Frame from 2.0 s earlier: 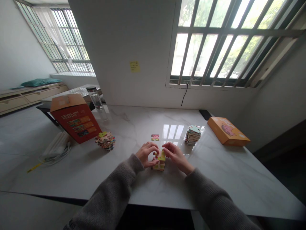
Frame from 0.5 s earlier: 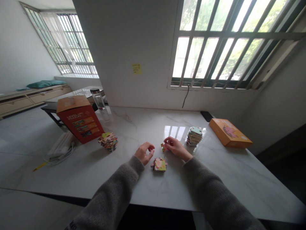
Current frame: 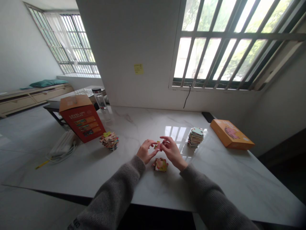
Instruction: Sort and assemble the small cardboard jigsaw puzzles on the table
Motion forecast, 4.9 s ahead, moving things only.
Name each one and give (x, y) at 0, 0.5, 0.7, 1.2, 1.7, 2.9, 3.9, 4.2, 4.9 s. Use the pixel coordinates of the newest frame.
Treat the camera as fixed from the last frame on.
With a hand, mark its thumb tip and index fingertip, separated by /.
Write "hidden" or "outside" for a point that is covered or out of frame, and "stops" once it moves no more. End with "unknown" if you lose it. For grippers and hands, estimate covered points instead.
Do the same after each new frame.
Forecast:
small stack of pink puzzle pieces: (161, 165) (161, 165) (161, 165) (160, 165) (160, 165) (161, 156) (160, 156) (161, 157) (163, 155)
bright pink puzzle piece: (157, 146) (160, 150) (162, 161) (160, 163) (160, 163) hidden (160, 156) (161, 156) (163, 154)
left hand: (158, 149)/(158, 145) (157, 155)/(157, 151) (157, 166)/(158, 162) (158, 165)/(156, 156) (159, 173)/(157, 162) (158, 158)/(158, 153) (156, 163)/(159, 153) (155, 163)/(159, 154) (159, 150)/(159, 144)
right hand: (160, 144)/(160, 138) (164, 143)/(163, 138) (170, 142)/(168, 138) (162, 162)/(162, 157) (161, 171)/(163, 162) (164, 160)/(161, 150) (163, 163)/(157, 147) (162, 165)/(158, 147) (163, 152)/(162, 146)

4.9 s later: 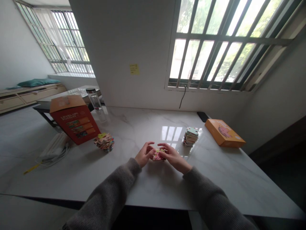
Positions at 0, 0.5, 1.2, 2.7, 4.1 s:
small stack of pink puzzle pieces: (158, 155) (158, 156) (167, 156) (193, 129) (193, 129)
bright pink puzzle piece: (158, 155) (158, 154) (167, 155) (193, 127) (193, 127)
left hand: (155, 151)/(154, 144) (158, 150)/(154, 148) (165, 151)/(160, 147) (159, 149)/(159, 146) (161, 157)/(162, 157)
right hand: (159, 152)/(157, 146) (160, 165)/(156, 155) (167, 163)/(167, 157) (195, 134)/(196, 128) (163, 162)/(159, 163)

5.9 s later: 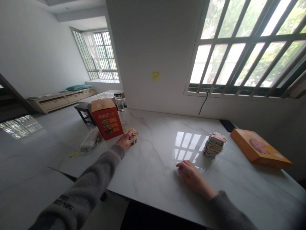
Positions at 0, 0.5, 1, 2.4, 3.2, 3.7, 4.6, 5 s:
small stack of pink puzzle pieces: (218, 139) (218, 139) (218, 139) (218, 139) (214, 138) (214, 137) (171, 156) (172, 154)
uneven puzzle stack with yellow-green top: (132, 137) (134, 131) stops
bright pink puzzle piece: (219, 137) (219, 137) (219, 137) (219, 137) hidden hidden hidden (173, 154)
left hand: (132, 141)/(138, 136) (133, 137)/(140, 131) (136, 136)/(138, 122) (173, 163)/(176, 164) (172, 163)/(175, 164) (172, 163)/(175, 164) (175, 151)/(173, 147) (173, 155)/(171, 148)
right hand: (181, 170)/(176, 168) (180, 169)/(176, 168) (181, 169)/(176, 167) (182, 170)/(177, 167) (212, 148)/(207, 132) (213, 144)/(207, 136) (172, 163)/(167, 142) (178, 153)/(178, 137)

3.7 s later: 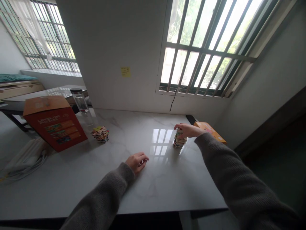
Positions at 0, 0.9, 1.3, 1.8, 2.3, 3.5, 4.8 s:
small stack of pink puzzle pieces: (180, 131) (144, 155) (145, 153) (143, 152) (145, 153) (144, 152) (149, 156)
green and teal puzzle piece: hidden (164, 148) (163, 148) (161, 149) (149, 146) (182, 133) (180, 136)
left hand: (145, 161)/(148, 162) (147, 150)/(146, 146) (145, 153)/(144, 147) (144, 152)/(142, 147) (145, 153)/(144, 147) (145, 153)/(143, 147) (146, 162)/(147, 152)
right hand: (179, 137)/(175, 130) (144, 162)/(138, 142) (149, 151)/(149, 136) (161, 151)/(162, 145) (152, 152)/(147, 152) (182, 132)/(183, 132) (151, 162)/(148, 148)

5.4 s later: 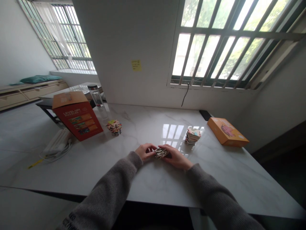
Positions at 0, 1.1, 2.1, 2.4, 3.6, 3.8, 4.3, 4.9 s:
small stack of pink puzzle pieces: (161, 153) (163, 151) (171, 142) (161, 144) (155, 136) stops
orange and cream puzzle piece with green tab: hidden (155, 148) (160, 161) stops
left hand: (156, 154)/(157, 150) (154, 146)/(155, 146) (156, 154)/(156, 153) (158, 152)/(156, 137) (154, 141)/(154, 132) (155, 141)/(154, 131) (154, 141)/(154, 133) (151, 140)/(153, 138)
right hand: (163, 158)/(158, 147) (163, 156)/(161, 145) (170, 143)/(169, 137) (160, 147)/(159, 137) (169, 136)/(171, 138) (167, 137)/(169, 139) (166, 138)/(166, 137) (167, 139)/(165, 141)

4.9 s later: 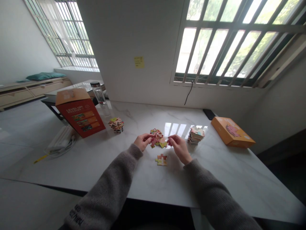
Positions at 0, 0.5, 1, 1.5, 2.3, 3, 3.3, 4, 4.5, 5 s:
bright pink puzzle piece: (153, 141) (149, 155) (149, 154) hidden hidden hidden hidden hidden hidden (143, 154)
orange and cream puzzle piece with green tab: (162, 160) (162, 160) (162, 160) (162, 160) (169, 159) (168, 160) (168, 161) (170, 162) (174, 162) (173, 162)
orange and yellow-green puzzle piece: (163, 144) (163, 144) (163, 144) (160, 144) (159, 159) (159, 160) (160, 161) (161, 161) (155, 161) (154, 160)
left hand: (153, 138)/(155, 137) (148, 150)/(150, 151) (148, 149)/(150, 149) (157, 156)/(158, 151) (158, 164)/(159, 159) (159, 163)/(163, 159) (160, 164)/(164, 160) (158, 163)/(160, 161) (152, 164)/(155, 161) (140, 156)/(146, 152)
right hand: (169, 138)/(168, 140) (164, 144)/(166, 143) (177, 141)/(177, 145) (163, 144)/(162, 137) (172, 157)/(171, 157) (171, 156)/(171, 157) (169, 165)/(165, 159) (169, 165)/(166, 162) (175, 166)/(173, 164) (170, 152)/(168, 149)

